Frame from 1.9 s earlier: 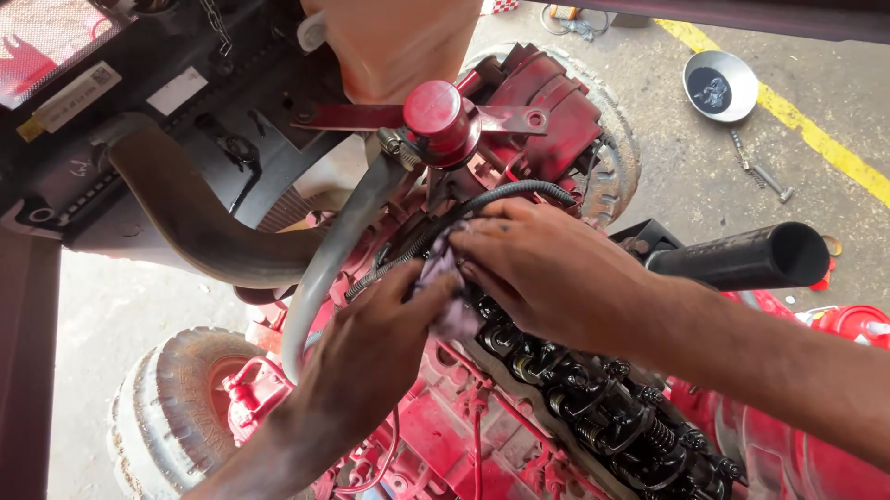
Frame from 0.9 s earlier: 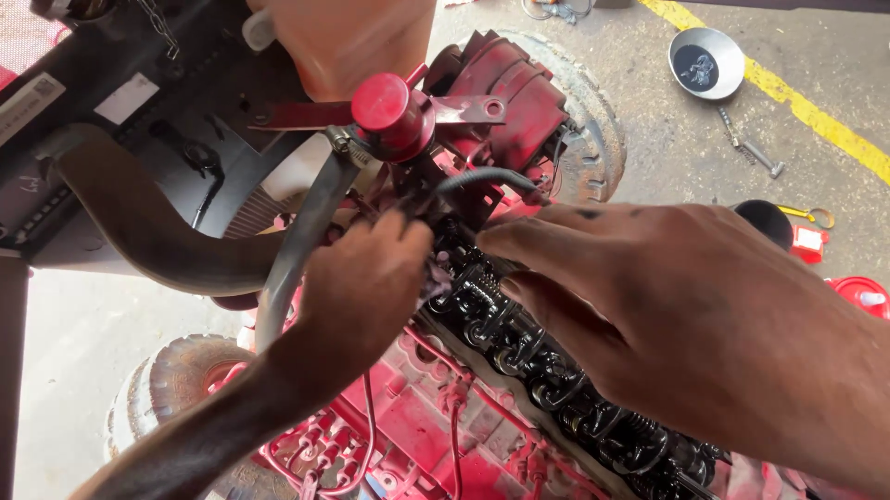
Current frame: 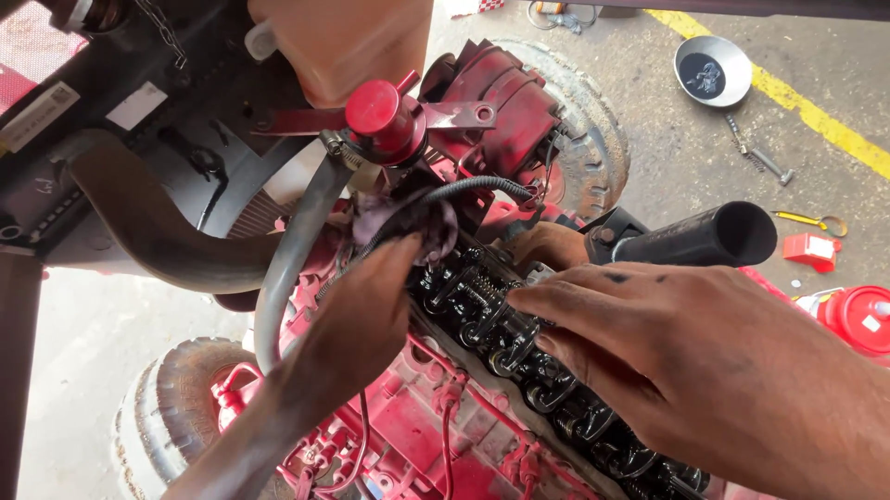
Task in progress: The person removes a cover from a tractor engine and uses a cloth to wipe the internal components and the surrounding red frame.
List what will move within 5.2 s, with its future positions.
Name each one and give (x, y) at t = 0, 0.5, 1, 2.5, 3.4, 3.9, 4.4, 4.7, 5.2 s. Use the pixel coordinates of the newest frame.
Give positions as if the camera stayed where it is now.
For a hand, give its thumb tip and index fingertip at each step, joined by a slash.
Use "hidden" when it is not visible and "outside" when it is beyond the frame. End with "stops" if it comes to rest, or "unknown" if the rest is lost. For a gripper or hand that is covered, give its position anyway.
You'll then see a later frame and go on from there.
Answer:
stained purple cloth: (410, 226) (437, 215) (412, 242) hidden (321, 156) (337, 142) (361, 121) (395, 179) (440, 198)
left hand: (395, 275)/(419, 236) (428, 217)/(436, 193) (375, 243)/(388, 207) (374, 205)/(400, 185) (332, 207)/(329, 209) unknown
right hand: (570, 359)/(527, 300) (534, 363)/(497, 306) (554, 371)/(525, 313) (564, 333)/(521, 260) (726, 364)/(679, 302) unknown

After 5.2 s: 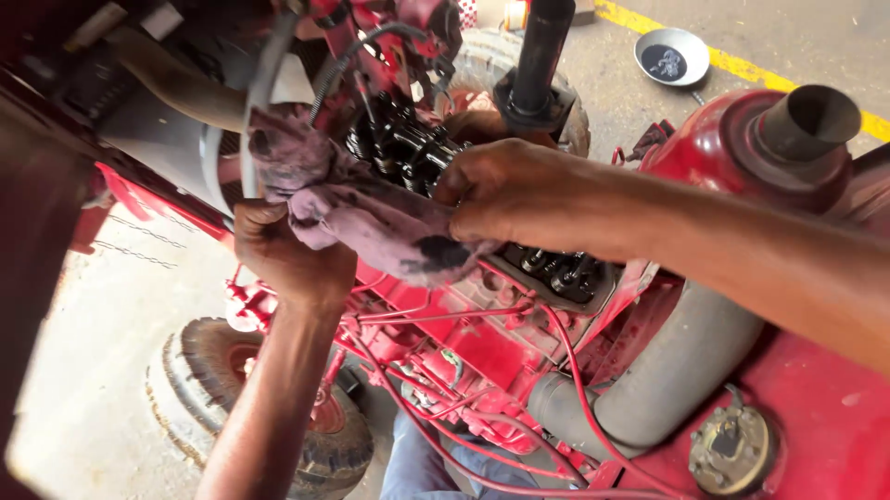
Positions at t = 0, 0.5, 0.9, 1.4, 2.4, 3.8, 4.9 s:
stained purple cloth: (355, 206) (347, 163) (309, 151) (362, 197) (427, 213) (413, 232) (525, 246)
left hand: (272, 202)/(288, 152) (311, 177)/(294, 129) (258, 150)/(259, 114) (354, 217)/(358, 222) (432, 209)/(420, 237) (416, 230)/(387, 245) (536, 250)/(499, 249)
right hand: (455, 235)/(460, 238) (401, 131)/(405, 116) (366, 124)/(372, 109) (387, 152)/(357, 153) (404, 195)/(392, 176) (388, 218)/(397, 208) (507, 226)/(501, 220)

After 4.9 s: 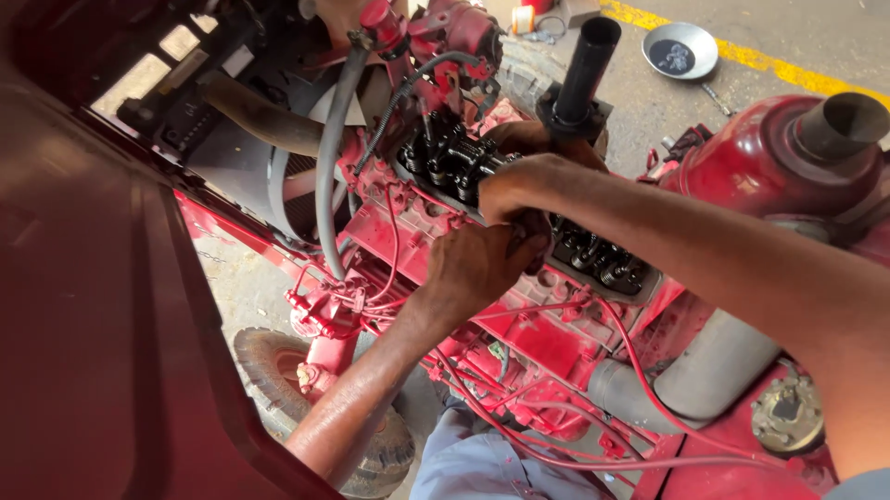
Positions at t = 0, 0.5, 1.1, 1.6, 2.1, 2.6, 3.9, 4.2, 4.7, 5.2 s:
stained purple cloth: (530, 247) (469, 250) (548, 232) (566, 242) (580, 256) (556, 262) (538, 242) (550, 248) (541, 180) (649, 130)
left hand: (538, 250)/(502, 251) (470, 226)/(444, 247) (559, 219)/(523, 230) (561, 231)/(532, 242) (573, 233)/(561, 237) (563, 223)/(520, 243) (537, 206)/(515, 224) (553, 214)/(520, 239) (538, 149)/(522, 179) (592, 96)/(586, 74)
right hand: (513, 229)/(507, 224) (466, 207)/(452, 203) (505, 221)/(502, 220) (528, 239)/(534, 241) (548, 252)/(561, 249) (575, 265)/(587, 250) (570, 249)/(588, 230) (565, 243)/(582, 225) (537, 175)/(530, 170) (668, 101)/(628, 114)

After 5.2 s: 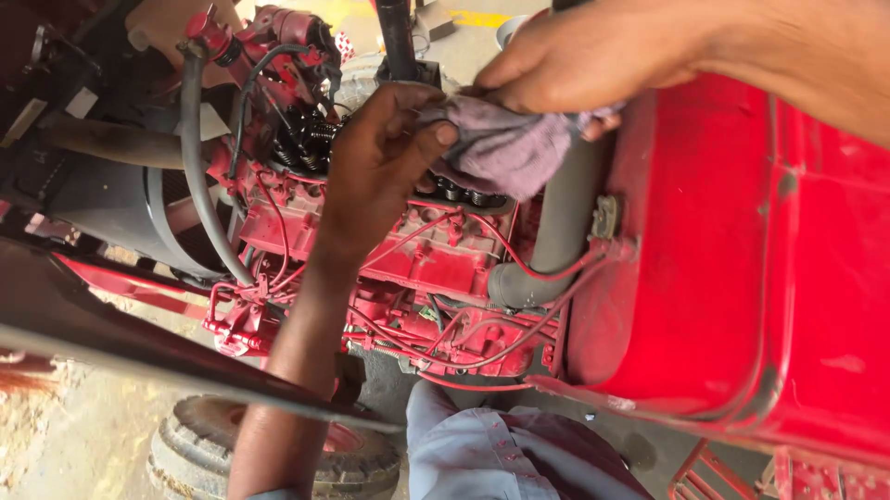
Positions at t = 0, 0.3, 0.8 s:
stained purple cloth: (512, 143) (582, 211) (694, 370)
left hand: (446, 126)/(434, 103) (529, 157)/(515, 144) (573, 281)/(583, 281)
right hand: (520, 112)/(489, 129) (559, 184)/(573, 168) (717, 370)/(699, 325)

